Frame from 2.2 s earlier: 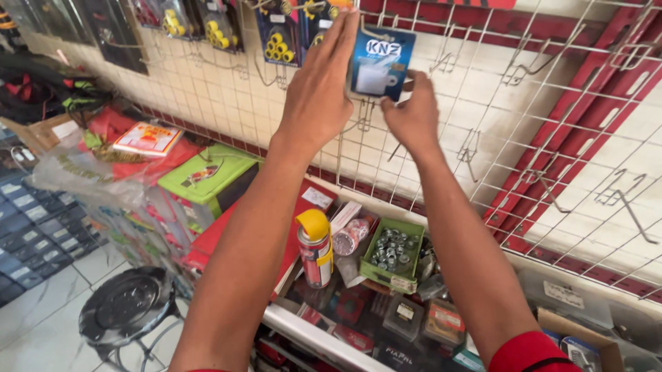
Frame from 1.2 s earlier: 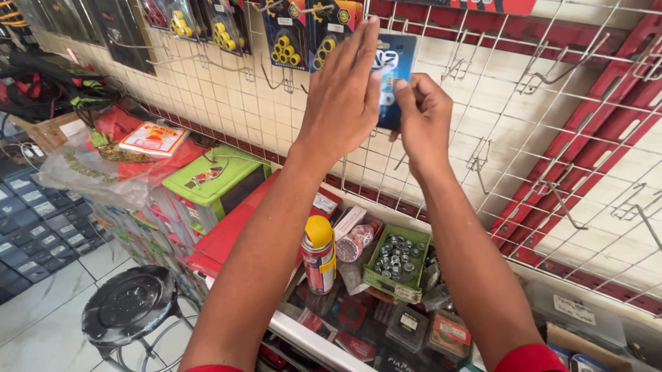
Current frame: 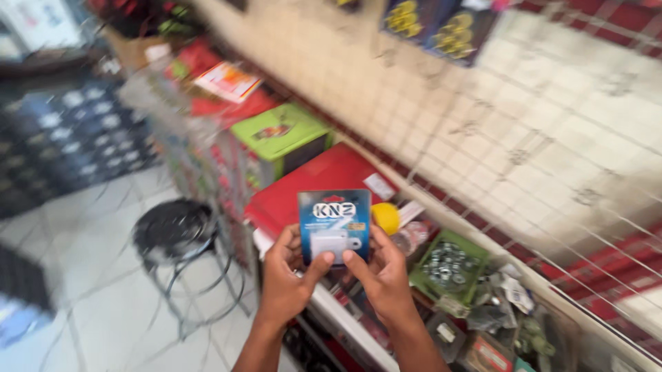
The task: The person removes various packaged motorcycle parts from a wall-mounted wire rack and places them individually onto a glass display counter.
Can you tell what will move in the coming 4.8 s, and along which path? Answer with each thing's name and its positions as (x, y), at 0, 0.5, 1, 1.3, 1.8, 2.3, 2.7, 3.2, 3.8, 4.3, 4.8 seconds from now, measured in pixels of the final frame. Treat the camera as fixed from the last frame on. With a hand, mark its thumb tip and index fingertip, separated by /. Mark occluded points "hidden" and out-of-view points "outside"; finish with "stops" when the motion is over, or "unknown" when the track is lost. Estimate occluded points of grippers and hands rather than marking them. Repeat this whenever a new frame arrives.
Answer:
blue KNZ blister pack: (334, 226) (255, 323) outside outside hidden hidden hidden hidden hidden hidden hidden
left hand: (331, 253)/(318, 228) (265, 347)/(246, 325) outside outside outside unknown
right hand: (344, 252)/(350, 221) (272, 340)/(270, 313) outside outside outside unknown

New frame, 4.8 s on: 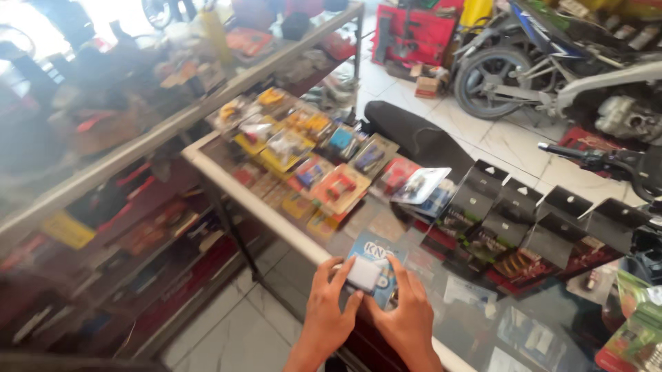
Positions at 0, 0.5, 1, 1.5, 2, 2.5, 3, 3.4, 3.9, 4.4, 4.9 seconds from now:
blue KNZ blister pack: (371, 267) (355, 247) (355, 231) (356, 226) (356, 225) (348, 227) hidden hidden hidden hidden hidden
left hand: (359, 294)/(351, 259) (341, 271)/(337, 242) (334, 269)/(340, 235) (332, 275)/(339, 239) (332, 275)/(339, 242) (336, 308)/(351, 290) outside outside outside unknown
right hand: (366, 293)/(390, 254) (345, 274)/(373, 239) (342, 253)/(371, 230) (342, 250)/(372, 226) (344, 252)/(372, 232) (353, 308)/(376, 293) outside outside outside unknown

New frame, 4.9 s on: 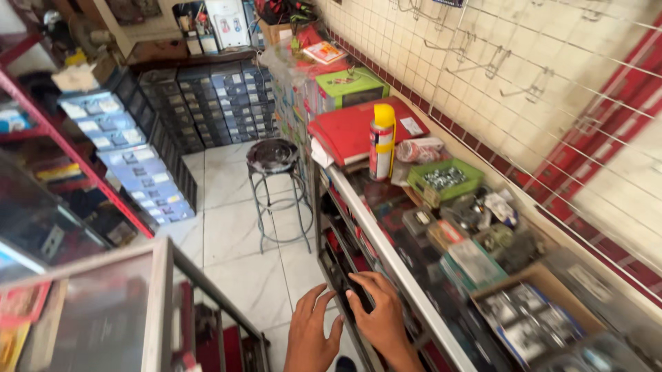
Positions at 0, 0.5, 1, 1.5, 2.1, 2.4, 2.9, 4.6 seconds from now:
left hand: (341, 319)/(333, 292) (350, 206)/(345, 184) (354, 157)/(355, 136) (346, 81)/(349, 64) (384, 6)/outside outside outside outside
right hand: (350, 292)/(352, 274) (355, 185)/(359, 173) (357, 149)/(362, 135) (378, 51)/(382, 42) outside outside outside outside

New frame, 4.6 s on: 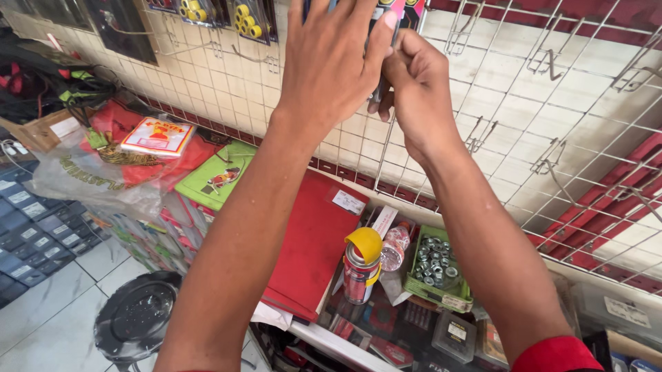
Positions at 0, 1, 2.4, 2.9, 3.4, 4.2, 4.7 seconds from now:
black pack of yellow rollers: (391, 29) (318, 122) outside outside outside hidden hidden
left hand: (386, 19)/outside (317, 155)/(282, 113) outside outside outside unknown
right hand: (387, 48)/(370, 56) (342, 135)/(343, 155) outside outside outside unknown

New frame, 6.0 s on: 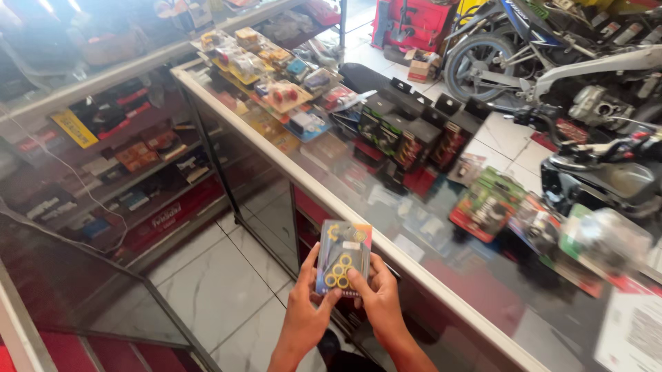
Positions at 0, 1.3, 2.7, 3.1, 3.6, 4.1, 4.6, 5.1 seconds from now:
black pack of yellow rollers: (343, 258) (333, 180) (336, 182) (338, 176) (338, 180) (308, 187) hidden hidden
left hand: (339, 292)/(316, 244) (317, 201)/(322, 182) (309, 208)/(318, 192) (314, 209)/(323, 193) (313, 207)/(321, 191) (328, 279)/(343, 265) outside outside
right hand: (350, 270)/(353, 253) (324, 203)/(339, 178) (332, 204)/(347, 191) (332, 199)/(343, 185) (330, 204)/(346, 190) (332, 283)/(351, 269) outside outside

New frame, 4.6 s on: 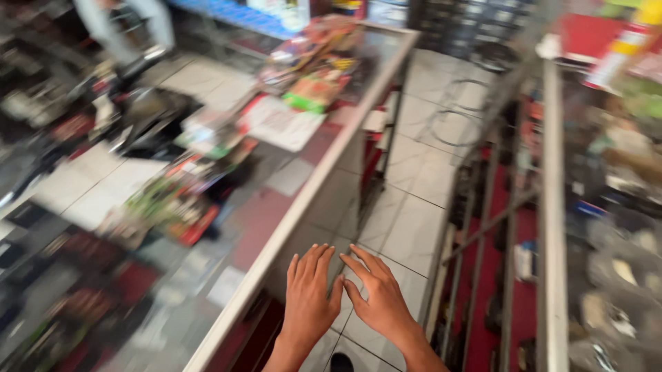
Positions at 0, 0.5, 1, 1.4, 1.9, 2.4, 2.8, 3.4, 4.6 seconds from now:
left hand: (339, 278)/(331, 248) (439, 246)/(442, 221) (485, 169)/(495, 148) (514, 142)/(525, 127) (571, 86)/(591, 69) (605, 63)/(629, 43) outside outside outside
right hand: (346, 283)/(342, 255) (446, 252)/(454, 232) (499, 175)/(512, 162) (526, 143)/(538, 133) (584, 83)/(599, 70) (616, 53)/(634, 37) outside outside outside

